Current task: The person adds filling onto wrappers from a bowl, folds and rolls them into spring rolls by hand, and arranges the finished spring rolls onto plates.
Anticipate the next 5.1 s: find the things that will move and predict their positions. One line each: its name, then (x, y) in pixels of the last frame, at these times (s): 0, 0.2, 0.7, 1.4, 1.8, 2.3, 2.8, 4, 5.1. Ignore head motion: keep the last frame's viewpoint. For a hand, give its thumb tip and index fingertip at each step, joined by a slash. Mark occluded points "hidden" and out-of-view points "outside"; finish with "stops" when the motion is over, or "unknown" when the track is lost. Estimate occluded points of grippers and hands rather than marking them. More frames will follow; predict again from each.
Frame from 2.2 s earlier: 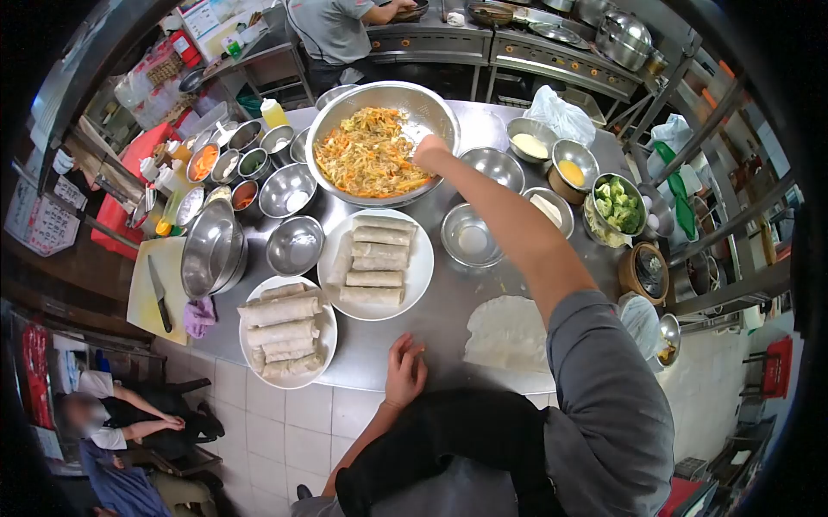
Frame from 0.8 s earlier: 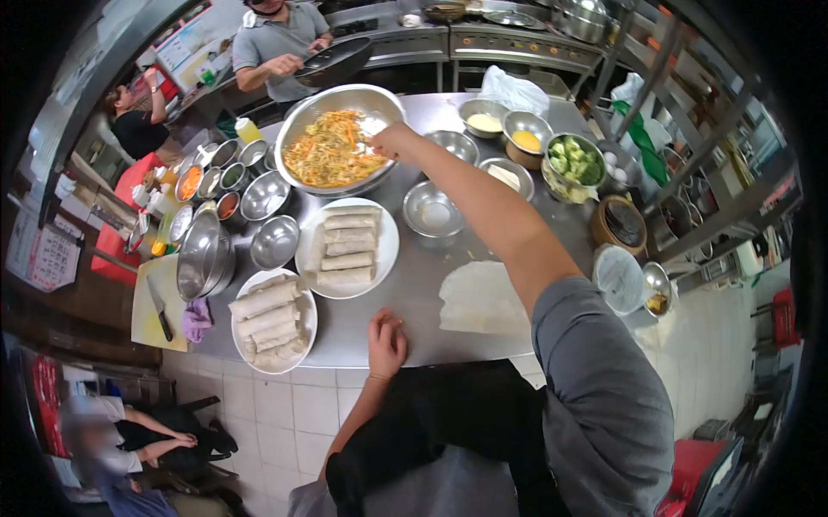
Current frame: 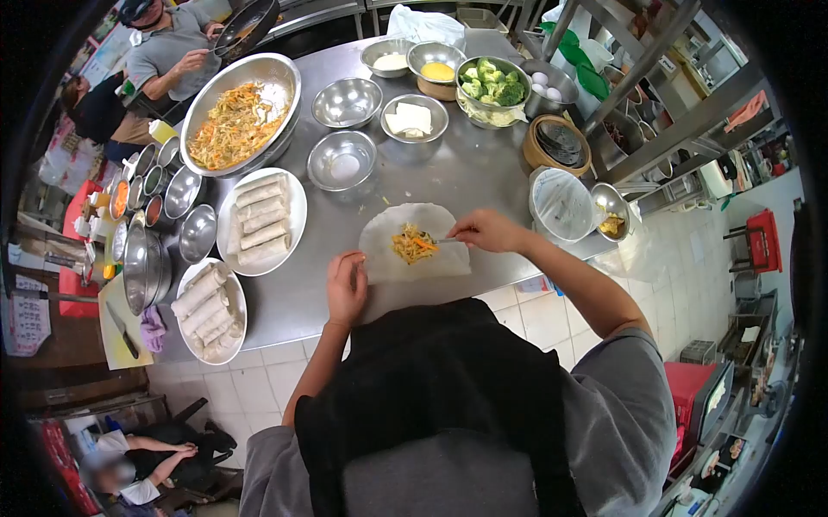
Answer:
metal spoon: (432, 240) (430, 242) (435, 250) (447, 222) (269, 124) (269, 132) stops
left hand: (361, 268)/(362, 258) (379, 266)/(379, 246) (403, 265)/(404, 247) (416, 274)/(411, 238) (413, 271)/(409, 240) (407, 266)/(403, 253) (408, 263)/(399, 243) (409, 261)/(408, 243) (410, 281)/(411, 260)
right hand: (457, 240)/(451, 240) (456, 240)/(448, 239) (467, 257)/(457, 252) (482, 242)/(475, 235) (315, 135)/(294, 126) (298, 152)/(294, 141) (422, 260)/(416, 233) (433, 251)/(431, 244) (446, 282)/(448, 268)

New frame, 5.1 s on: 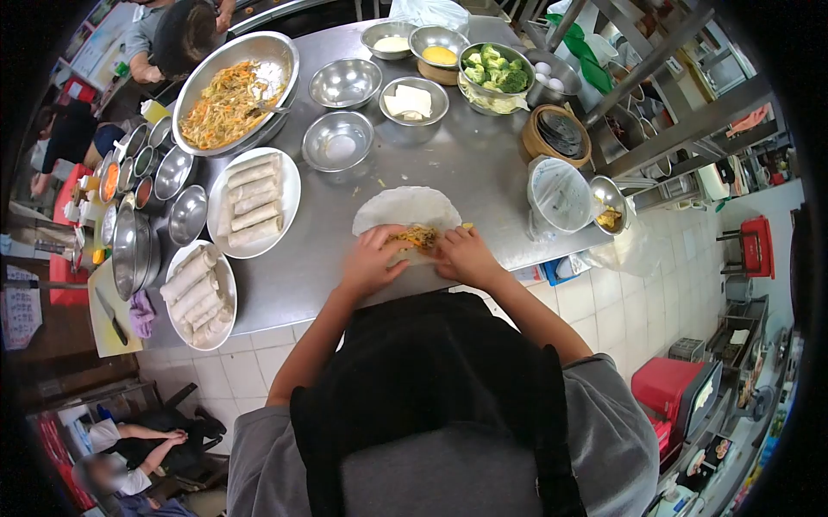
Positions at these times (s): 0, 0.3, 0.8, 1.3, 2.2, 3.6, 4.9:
left hand: (405, 266)/(407, 245) (428, 271)/(429, 256) (402, 247)/(397, 232) (414, 258)/(409, 221) (413, 257)/(415, 229) (404, 254)/(407, 227) (387, 251)/(391, 226)
right hand: (441, 267)/(443, 253) (441, 268)/(445, 260) (418, 243)/(421, 238) (448, 221)/(435, 217) (439, 237)/(430, 215) (424, 252)/(422, 227) (431, 245)/(426, 228)

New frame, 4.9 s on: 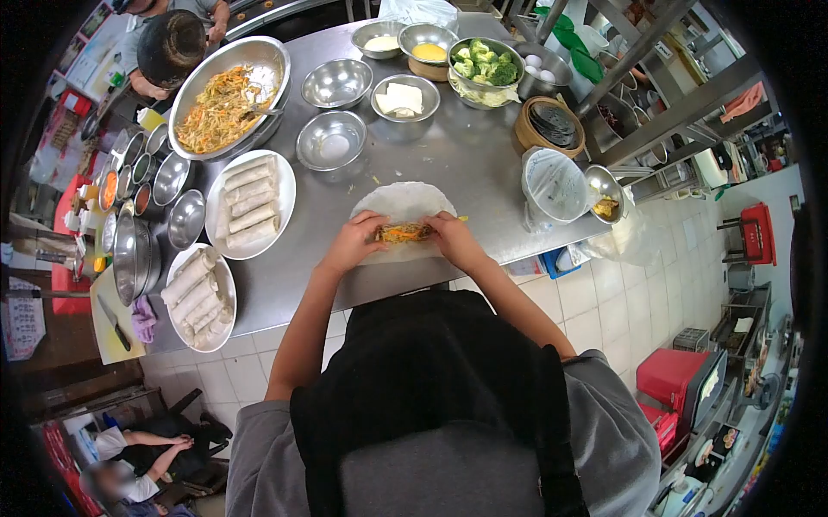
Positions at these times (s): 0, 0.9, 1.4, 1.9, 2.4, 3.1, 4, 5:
left hand: (383, 246)/(386, 222) (366, 241)/(356, 234) (382, 242)/(372, 221) (385, 243)/(388, 225) (387, 244)/(394, 224) (406, 238)/(416, 226) stops
right hand: (427, 239)/(421, 222) (449, 237)/(462, 229) (450, 237)/(459, 221) (446, 238)/(457, 233) (419, 233)/(419, 229) (413, 269)/(405, 262) (422, 267)/(415, 253) (431, 261)/(424, 251)

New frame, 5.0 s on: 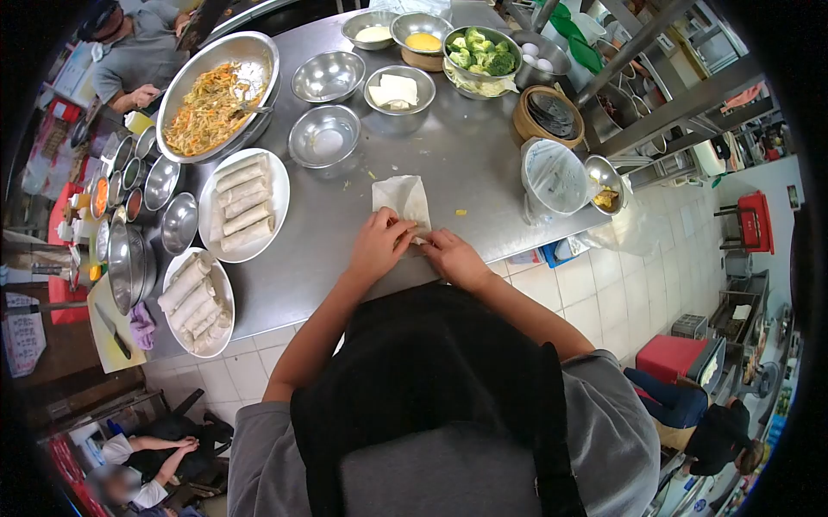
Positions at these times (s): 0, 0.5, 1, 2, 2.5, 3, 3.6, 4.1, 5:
left hand: (411, 236)/(412, 226) (388, 237)/(389, 213) (395, 247)/(395, 222) (392, 267)/(392, 254) (394, 259)/(390, 246) (393, 257)/(385, 249) (389, 234)/(389, 220) (390, 228)/(391, 223) (389, 228)/(407, 220)
right hand: (430, 257)/(424, 248) (422, 233)/(422, 210) (413, 241)/(408, 219) (426, 260)/(420, 246) (424, 253)/(418, 239) (422, 250)/(421, 239) (420, 237)/(414, 218) (416, 229)/(408, 222) (411, 220)/(410, 213)

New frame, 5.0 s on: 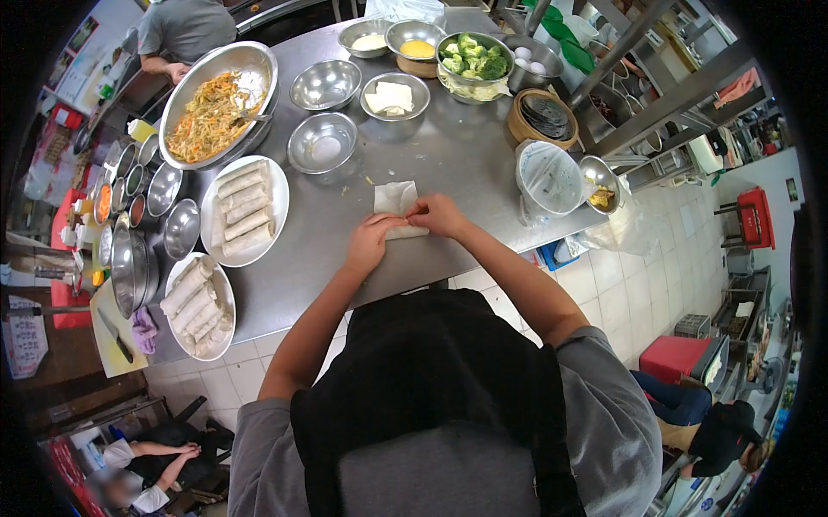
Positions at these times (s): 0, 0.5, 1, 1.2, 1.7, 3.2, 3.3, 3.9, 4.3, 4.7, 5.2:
left hand: (386, 231)/(403, 223) (384, 224)/(398, 216) (387, 226)/(392, 211) (403, 238)/(398, 218) (401, 240)/(398, 220) (397, 234)/(398, 210) (396, 234)/(396, 210) stops
right hand: (408, 223)/(407, 216) (410, 241)/(402, 224) (411, 236)/(404, 220) (410, 236)/(404, 221) (409, 237)/(401, 220) (411, 236)/(404, 213) (409, 236)/(404, 212) (409, 227)/(402, 209) (392, 185)/(378, 178) (334, 152)/(322, 158) (406, 199)/(382, 206)

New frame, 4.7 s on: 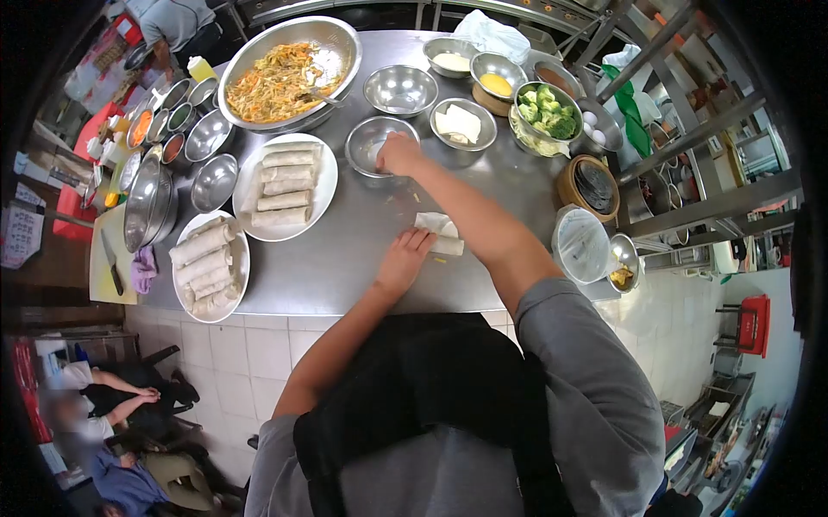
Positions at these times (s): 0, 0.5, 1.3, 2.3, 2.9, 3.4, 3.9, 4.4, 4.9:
right hand: (391, 159)/(377, 160) (447, 227)/(423, 227) (393, 153)/(379, 156) (465, 228)/(437, 224) (389, 156)/(375, 156) (485, 243)/(452, 233) (455, 220)/(427, 217) (446, 219)/(418, 221) (442, 258)/(442, 236)

